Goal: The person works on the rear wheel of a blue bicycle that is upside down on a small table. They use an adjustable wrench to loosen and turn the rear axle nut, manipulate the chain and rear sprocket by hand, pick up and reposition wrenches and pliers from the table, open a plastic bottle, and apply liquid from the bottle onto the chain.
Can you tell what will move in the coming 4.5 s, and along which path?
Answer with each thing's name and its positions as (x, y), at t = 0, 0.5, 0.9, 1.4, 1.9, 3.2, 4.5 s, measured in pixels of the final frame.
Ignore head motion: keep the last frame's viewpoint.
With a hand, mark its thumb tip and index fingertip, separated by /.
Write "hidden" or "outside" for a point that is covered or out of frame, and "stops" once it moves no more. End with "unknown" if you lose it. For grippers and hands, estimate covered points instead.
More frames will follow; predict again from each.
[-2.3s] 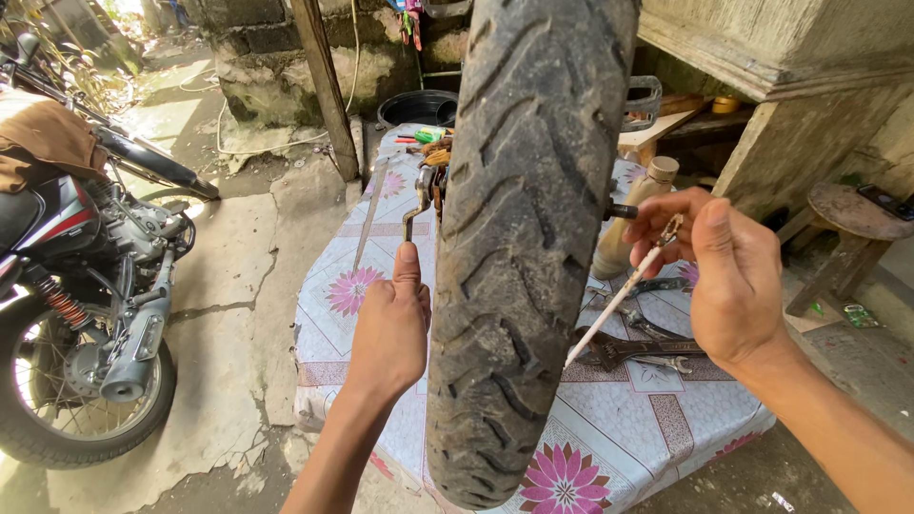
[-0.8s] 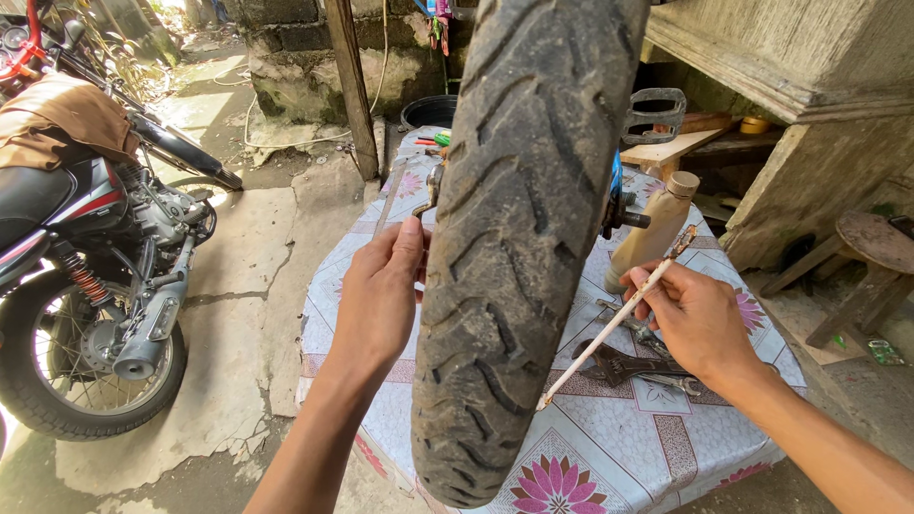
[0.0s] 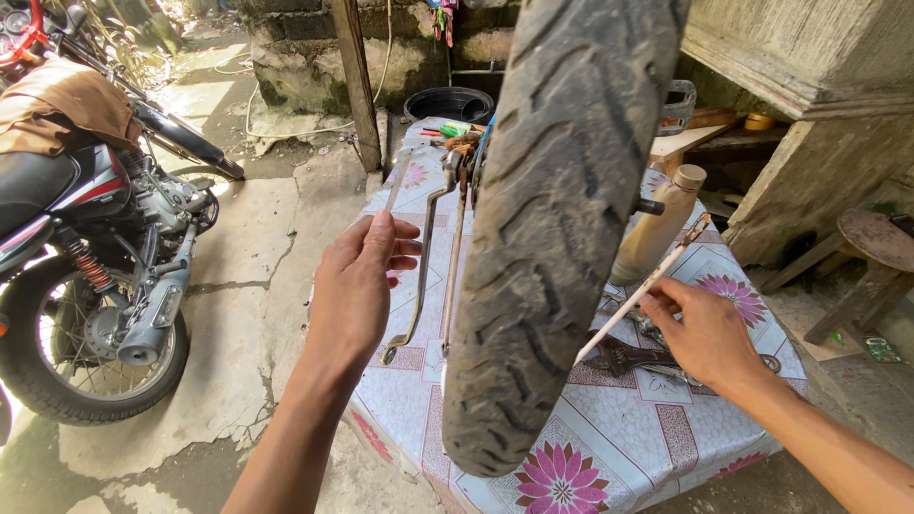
large adjustable wrench: (657, 358) (657, 358) (657, 358) (686, 366) (683, 398) (681, 397) (688, 158)
offset ring spanner: (424, 257) (424, 257) (424, 257) (420, 260) (422, 258) (419, 255) (432, 232)
left hand: (381, 212)/(414, 239) (381, 223)/(415, 249) (381, 225)/(415, 252) (388, 229)/(418, 252) (394, 232)/(418, 250) (395, 226)/(425, 247) (422, 220)/(458, 260)
right hand: (642, 303)/(644, 298) (634, 354)/(641, 321) (647, 385)/(649, 343) (649, 386)/(645, 343) (661, 400)/(652, 367) (660, 405)/(640, 377) (689, 202)/(670, 152)

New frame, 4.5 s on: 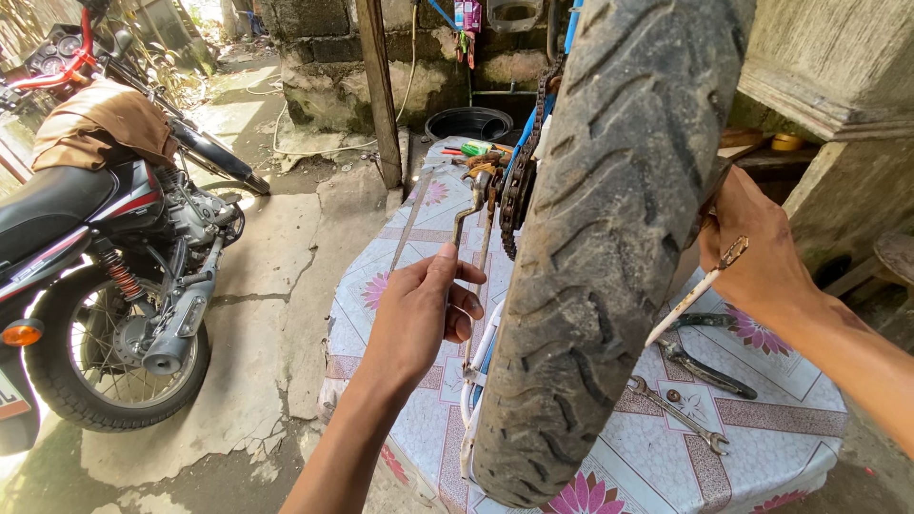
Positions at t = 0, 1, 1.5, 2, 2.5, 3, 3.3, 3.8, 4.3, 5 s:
large adjustable wrench: (710, 193) hidden hidden hidden hidden hidden hidden (697, 229) (715, 211) (778, 211)
offset ring spanner: (454, 257) (450, 261) (453, 264) (455, 265) (454, 262) (451, 262) (449, 267) (461, 282) (420, 376) hidden
left hand: (445, 245)/(479, 284) (443, 249)/(481, 294) (447, 251)/(485, 300) (448, 251)/(484, 303) (446, 264)/(474, 325) (443, 262)/(473, 326) (442, 266)/(472, 330) (454, 275)/(486, 325) (448, 269)/(455, 264) (535, 486)/(587, 428)
right hand: (709, 230)/(688, 181) (662, 250)/(660, 211) (653, 265)/(651, 222) (670, 259)/(669, 205) (664, 281)/(651, 248) (685, 270)/(670, 259) (735, 278)/(741, 288) (693, 263)/(695, 241) (710, 240)/(715, 222) (775, 234)/(768, 234)

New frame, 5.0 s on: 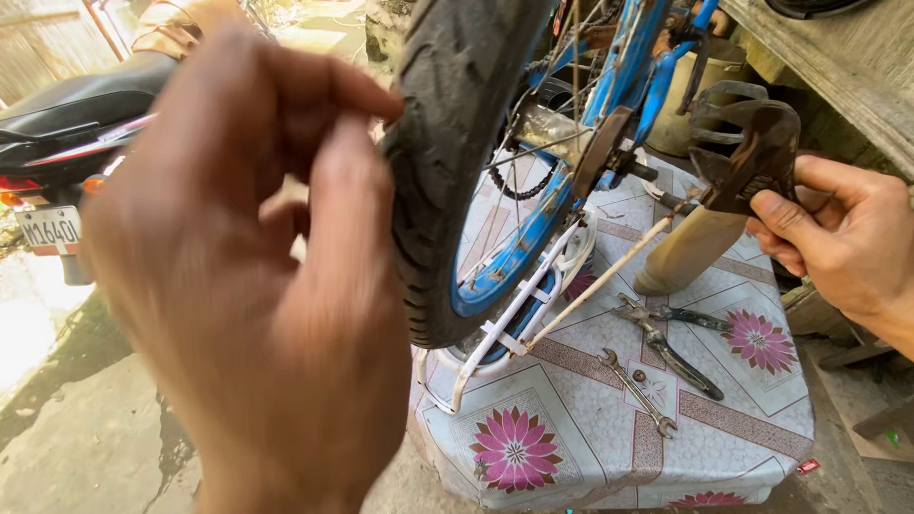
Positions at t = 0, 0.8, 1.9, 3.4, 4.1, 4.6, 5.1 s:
large adjustable wrench: (757, 168) (750, 178) (697, 119) (683, 128) (681, 116) (676, 99) (668, 107)
blue bicycle: (550, 150) (550, 154) (551, 137) stops
left hand: (336, 140)/(388, 123) (649, 205)/(643, 201) (636, 163)/(644, 173) (633, 163)/(641, 167) (630, 162)/(639, 160) (628, 161)/(637, 164) (632, 164)/(640, 169)
right hand: (755, 199)/(752, 202) (745, 205)/(736, 205) (710, 151)/(702, 113) (699, 158)/(696, 135) (699, 147)/(674, 108) (696, 119)/(672, 94) (693, 112)/(676, 76)

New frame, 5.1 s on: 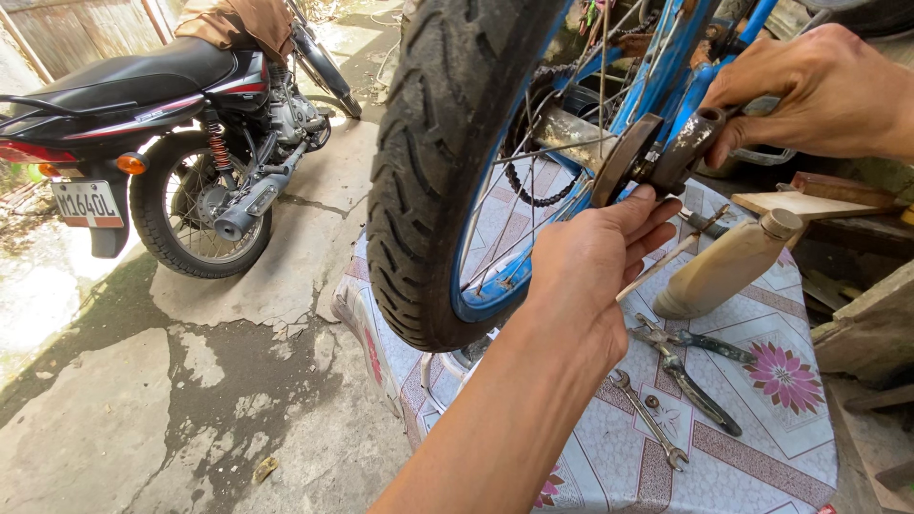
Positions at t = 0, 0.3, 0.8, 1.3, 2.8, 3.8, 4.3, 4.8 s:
large adjustable wrench: (695, 138) (701, 143) (710, 164) (703, 151) (719, 153) (736, 173) (710, 213) (721, 219)
left hand: (650, 190)/(658, 196) (649, 182)/(662, 193) (653, 186)/(665, 202) (654, 186)/(664, 195) (657, 190)/(668, 197) (647, 201)/(660, 207) (646, 224)/(648, 235) (656, 227)/(655, 226)
right hand: (721, 145)/(706, 108) (709, 171)/(700, 140) (729, 184)/(710, 144) (730, 180)/(702, 135) (740, 174)/(723, 156) (730, 210)/(722, 186) (711, 233)/(715, 226) (718, 246)/(727, 237)

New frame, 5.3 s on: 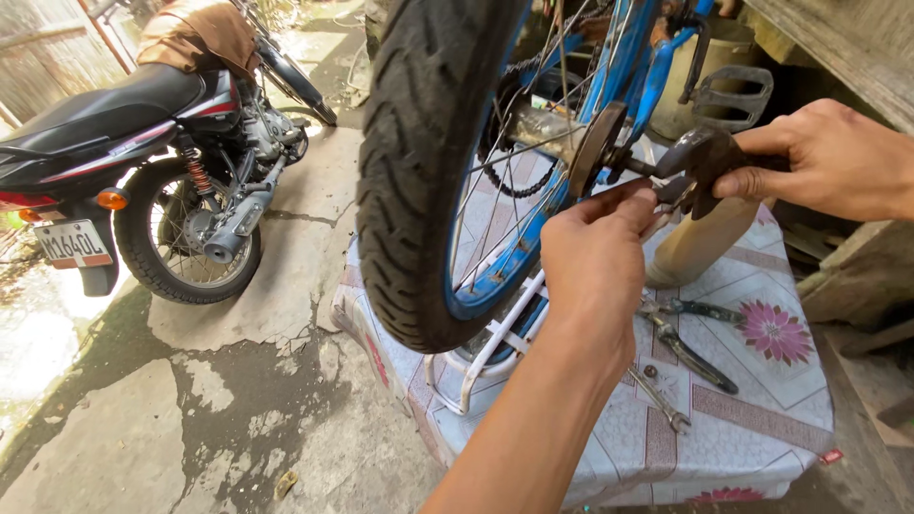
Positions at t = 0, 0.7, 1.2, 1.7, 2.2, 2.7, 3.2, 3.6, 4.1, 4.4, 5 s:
large adjustable wrench: (717, 166) (667, 120) (658, 129) (649, 128) (674, 124) (744, 247) (742, 194) (689, 109) (664, 111) stops
blue bicycle: (550, 143) (560, 137) (560, 130) (563, 129) (557, 125) (559, 129) (565, 131) (574, 126) (566, 128) (557, 126) (567, 124)
left hand: (647, 189)/(652, 188) (638, 157)/(648, 166) (641, 147)/(643, 176) (643, 143)/(648, 169) (657, 150)/(666, 166) (696, 154)/(672, 172) (676, 161)/(669, 174) (661, 164)/(668, 176) (646, 147)/(659, 167) (633, 150)/(657, 161) (636, 158)/(668, 169)
right hand: (721, 189)/(712, 164) (681, 148)/(664, 117) (669, 153)/(655, 131) (665, 156)/(675, 139) (676, 157)/(685, 141) (716, 173)/(709, 228) (724, 161)/(717, 213) (704, 129)/(693, 113) (677, 134)/(658, 105) (673, 127)/(662, 103) (682, 134)/(663, 107)

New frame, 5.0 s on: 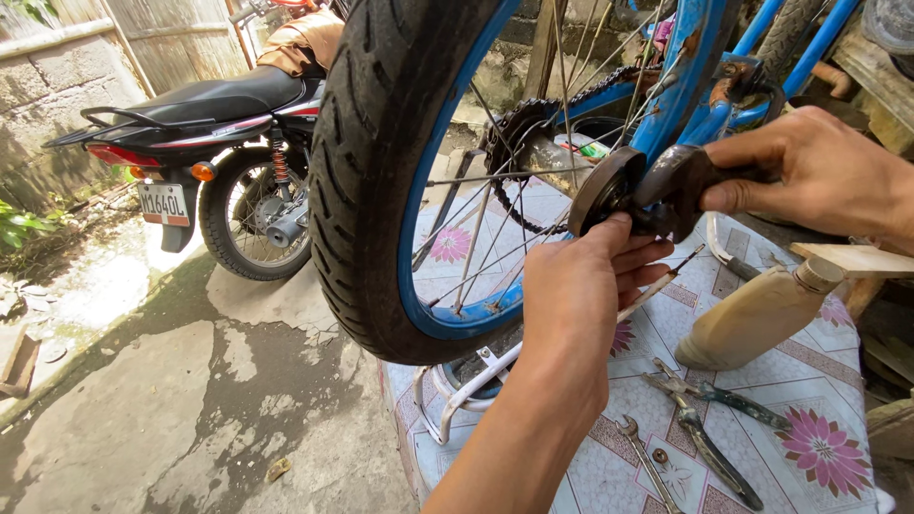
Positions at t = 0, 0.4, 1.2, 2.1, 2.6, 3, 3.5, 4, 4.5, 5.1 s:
large adjustable wrench: (688, 183) (726, 280) (745, 320) (750, 362) (730, 367) (720, 369) (729, 378) (726, 378) (727, 372) (730, 370)
left hand: (621, 220)/(658, 238) (622, 219)/(655, 234) (614, 226)/(646, 239) (669, 240)/(665, 260) (670, 230)/(683, 257) (708, 296)/(680, 299) (713, 291)/(703, 314) (705, 287)/(680, 301) (710, 283)/(690, 309) (714, 286)/(690, 311)
right hand: (708, 209)/(695, 179) (724, 236)/(705, 282) (730, 259)/(715, 312) (733, 274)/(703, 339) (720, 293)/(687, 337) (740, 283)/(688, 327) (739, 295)/(685, 341) (733, 301)/(677, 338) (739, 289)/(689, 326) (748, 287)/(691, 324)

